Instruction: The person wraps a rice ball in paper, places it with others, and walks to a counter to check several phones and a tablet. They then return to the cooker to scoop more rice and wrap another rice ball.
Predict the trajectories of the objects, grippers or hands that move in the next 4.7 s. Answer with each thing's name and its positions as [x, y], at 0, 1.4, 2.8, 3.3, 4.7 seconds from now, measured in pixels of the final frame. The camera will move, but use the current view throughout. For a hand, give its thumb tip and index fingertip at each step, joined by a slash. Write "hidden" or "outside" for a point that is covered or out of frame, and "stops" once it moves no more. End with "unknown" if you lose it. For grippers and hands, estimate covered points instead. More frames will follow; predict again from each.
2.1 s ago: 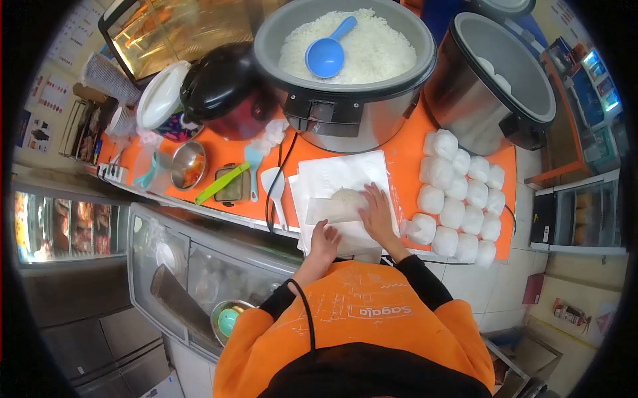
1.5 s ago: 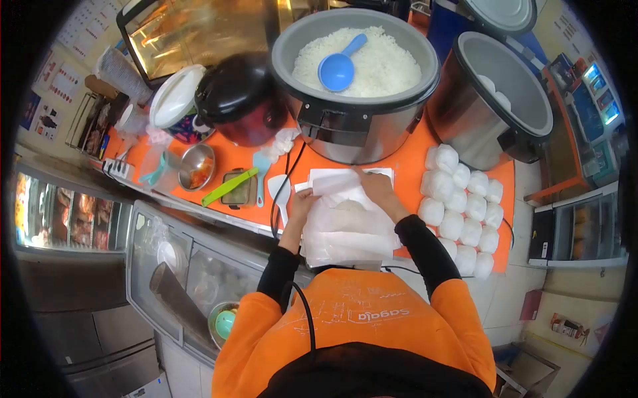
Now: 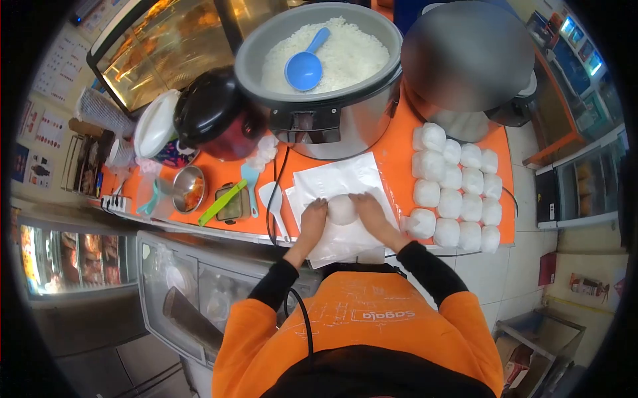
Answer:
blue plastic rice scoop: [305, 68] [305, 68] [311, 83] [351, 38] [336, 95]
paper-wrapped rice ball: [341, 209] [438, 203] [427, 193] stops
left hand: [326, 215]/[326, 202] [423, 198]/[422, 181] [293, 120]/[300, 110] [299, 120]/[306, 110] [301, 121]/[308, 115]
right hand: [358, 207]/[351, 194] [437, 201]/[449, 193] [316, 60]/[308, 57] [339, 23]/[356, 24] [311, 68]/[338, 72]

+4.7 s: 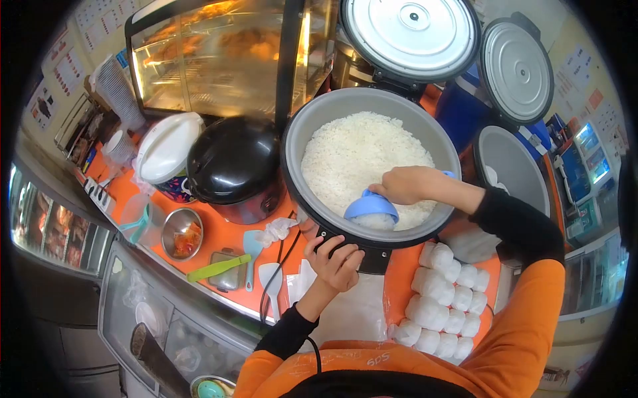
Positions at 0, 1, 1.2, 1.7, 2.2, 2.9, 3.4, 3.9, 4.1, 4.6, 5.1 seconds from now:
blue plastic rice scoop: [374, 207] [402, 281] [360, 294] [352, 302] [365, 185] stops
rice ball with white paper wrapper: hidden [400, 290] [356, 306] [342, 320] [349, 332] [345, 318] [347, 319] [344, 315] [342, 311] [342, 310] [345, 319]
left hand: [350, 255]/[360, 253] [321, 309]/[315, 294] [328, 334]/[312, 305] [328, 339]/[319, 314] [323, 343]/[322, 335] [321, 341]/[320, 335] [309, 316]/[308, 314] [301, 321]/[293, 315] [308, 307]/[302, 302] [315, 282]/[313, 275] [320, 314]/[329, 309]
right hand: [371, 188]/[393, 196] [417, 292]/[416, 315] [377, 306]/[377, 298] [369, 318]/[375, 306] [393, 324]/[394, 322] [361, 336]/[363, 332] [375, 327]/[377, 322] [371, 319]/[377, 310] [355, 310]/[364, 293] [363, 285]/[365, 271] [368, 322]/[366, 321]

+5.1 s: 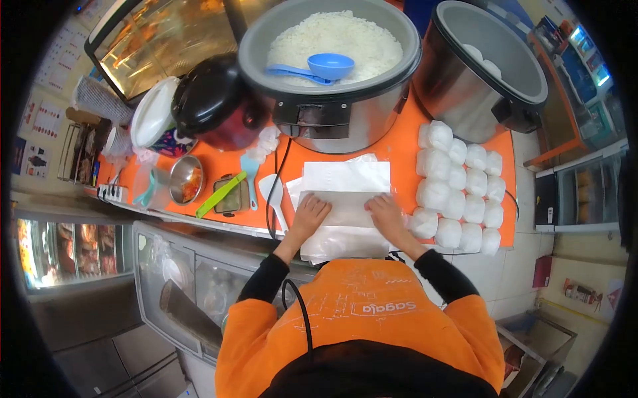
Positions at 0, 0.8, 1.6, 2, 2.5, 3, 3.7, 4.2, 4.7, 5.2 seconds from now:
blue plastic rice scoop: [325, 68] [325, 68] [325, 68] [325, 68] [325, 68] [325, 68] [364, 62] [306, 13] [334, 56] [317, 35]
rice ball with white paper wrapper: [345, 208] [347, 205] [381, 206] [431, 235] [429, 225] stops
left hand: [323, 212]/[330, 203] [328, 205]/[333, 181] [383, 211]/[377, 196] [416, 217]/[420, 209] [413, 233]/[421, 210] [419, 236]/[421, 200] [296, 114]/[303, 104] [298, 114]/[303, 105] stops
right hand: [373, 211]/[370, 209] [367, 194]/[361, 181] [391, 208]/[391, 193] [430, 233]/[445, 227] [428, 221]/[445, 216] [473, 132]/[471, 123] [352, 44]/[344, 43] [316, 1]/outside [328, 46]/[356, 46] [326, 28]/[355, 35]

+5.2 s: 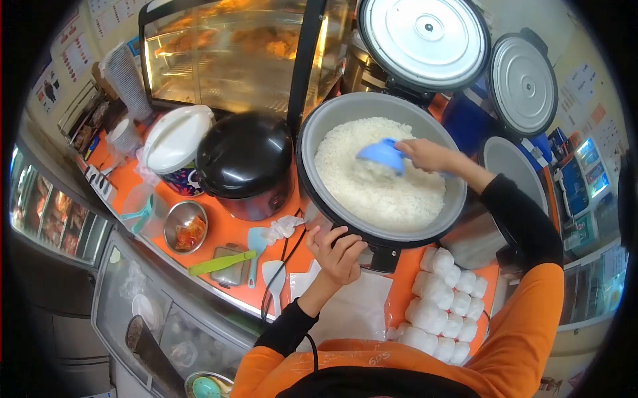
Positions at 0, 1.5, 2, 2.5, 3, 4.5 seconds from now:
blue plastic rice scoop: [384, 155] [416, 257] [339, 307] [336, 303] [387, 181] [387, 181]
rice ball with white paper wrapper: hidden [416, 260] [382, 286] [358, 303] [341, 313] [341, 311]
left hand: [351, 250]/[361, 246] [323, 295]/[317, 279] [331, 331]/[314, 303] [330, 335]/[313, 308] [322, 338]/[322, 334] [309, 305]/[303, 298]
right hand: [395, 152]/[415, 166] [431, 266]/[432, 289] [348, 322]/[351, 306] [343, 323]/[354, 306] [453, 303]/[466, 293] [360, 306]/[369, 290]

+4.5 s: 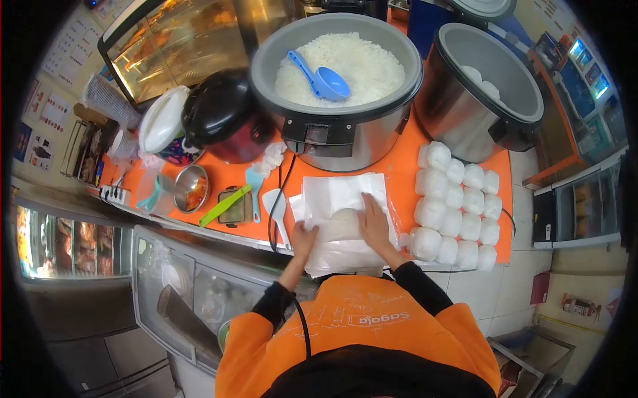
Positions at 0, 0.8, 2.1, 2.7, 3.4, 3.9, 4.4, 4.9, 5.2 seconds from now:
rice ball with white paper wrapper: [344, 223] [344, 223] [369, 213] [486, 172] [472, 173] [551, 152] hidden hidden hidden
left hand: [314, 226]/[307, 220] [321, 240]/[325, 231] [365, 215]/[363, 206] [484, 180]/[471, 159] [469, 174]/[462, 166] [550, 161]/[552, 158] [513, 169]/[507, 171] [494, 83]/[489, 82] [474, 36]/[470, 36]
right hand: [360, 212]/[364, 193] [366, 233]/[363, 228] [369, 227]/[384, 197] [519, 295]/[528, 288] [558, 270]/[557, 265] [543, 228]/[542, 231] [543, 124]/[542, 123] [521, 98]/[521, 101] [508, 71]/[508, 74]

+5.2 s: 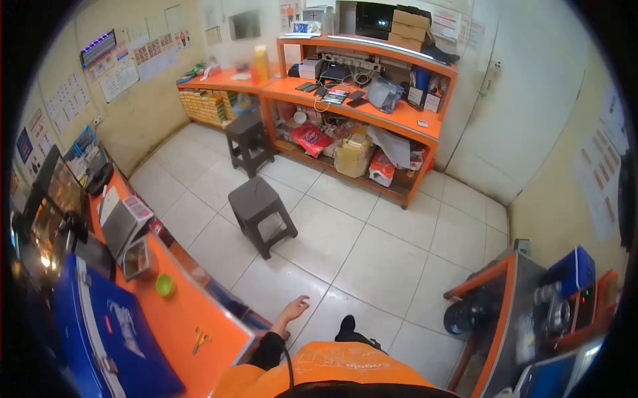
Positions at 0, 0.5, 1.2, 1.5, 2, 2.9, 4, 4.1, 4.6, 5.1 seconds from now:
left hand: [308, 308]/[308, 301] [290, 258]/[287, 263] [296, 120]/[297, 122] [290, 99]/[290, 101] [292, 113]/[282, 107] [290, 99]/[286, 101] [289, 99]/[286, 101] [289, 98]/[286, 100] [292, 106]/[287, 106] [336, 150]/[335, 155]
right hand: [392, 361]/[391, 364] [368, 174]/[366, 175] [351, 112]/[351, 112] [340, 92]/[340, 93] [358, 91]/[362, 88] [357, 94]/[358, 95] [357, 102]/[358, 102] [359, 105]/[360, 105] [335, 169]/[333, 175] [333, 235]/[331, 241]

